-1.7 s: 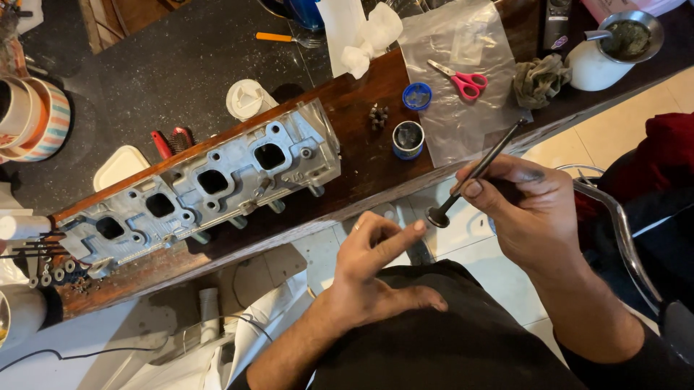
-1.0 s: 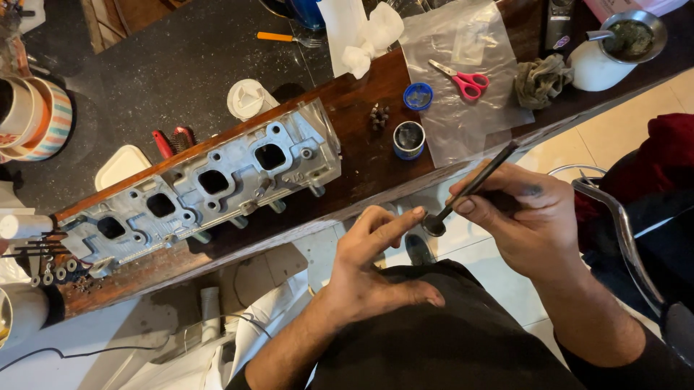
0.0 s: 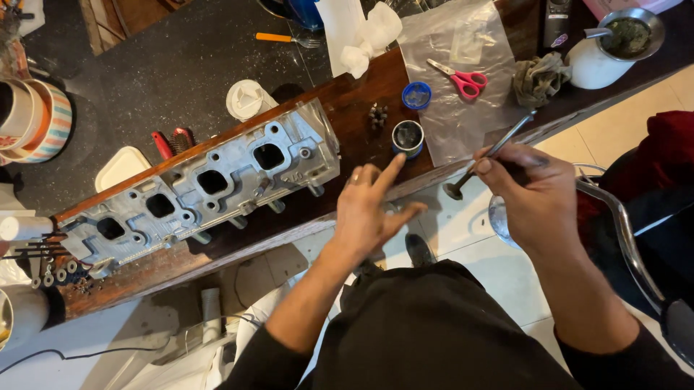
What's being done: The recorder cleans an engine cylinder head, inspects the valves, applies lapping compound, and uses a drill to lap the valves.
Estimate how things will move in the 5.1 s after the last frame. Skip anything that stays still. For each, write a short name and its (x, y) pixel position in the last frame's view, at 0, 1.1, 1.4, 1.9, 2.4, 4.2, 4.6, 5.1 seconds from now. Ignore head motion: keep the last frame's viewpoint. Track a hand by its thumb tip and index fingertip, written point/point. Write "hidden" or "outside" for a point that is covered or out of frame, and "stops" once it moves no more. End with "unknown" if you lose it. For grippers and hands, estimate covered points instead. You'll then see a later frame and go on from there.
metal engine valve: (490, 155) (436, 159) (342, 181) (150, 225) outside (33, 231) (2, 281) (6, 279)
left hand: (423, 206)/(402, 155) (401, 173)/(402, 147) (402, 186)/(394, 168) (261, 314)/(251, 300) (7, 384)/(0, 384) outside outside outside
right hand: (480, 167)/(480, 156) (433, 164)/(430, 153) (456, 148)/(447, 142) outside outside (31, 224)/(24, 218) (4, 276)/outside (7, 269)/(5, 270)

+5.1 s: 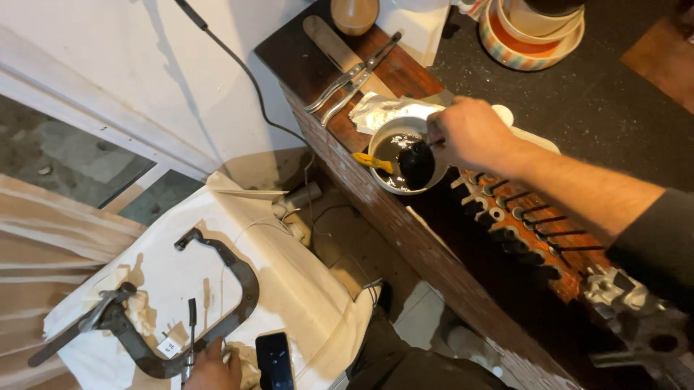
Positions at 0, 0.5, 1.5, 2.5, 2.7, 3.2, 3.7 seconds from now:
metal engine valve: (427, 144) (445, 155) outside (650, 324) (653, 320) (659, 304) (677, 304)
left hand: (236, 357)/(220, 339) (266, 318)/(250, 315) (377, 305)/(370, 294) (401, 304)/(387, 295) (407, 303)/(393, 294) (418, 313)/(410, 303) (403, 379)/(394, 365)
right hand: (444, 146)/(442, 142) (456, 159)/(450, 157) outside (656, 341)/(650, 341) (658, 336)/(655, 337) (657, 329)/(647, 323) (667, 321)/(663, 316)

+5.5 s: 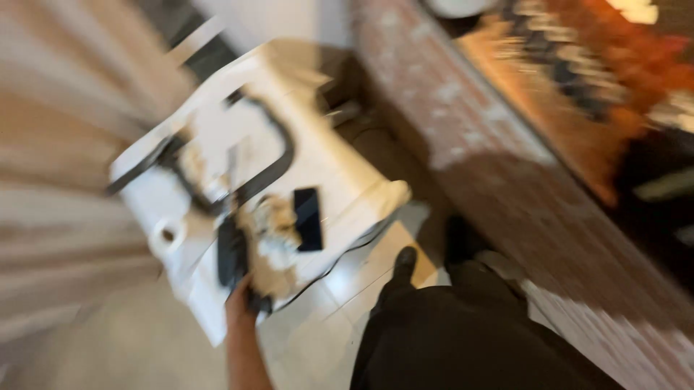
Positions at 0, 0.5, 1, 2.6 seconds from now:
black corded electric drill: (232, 251) (284, 258) (390, 272) (476, 273)

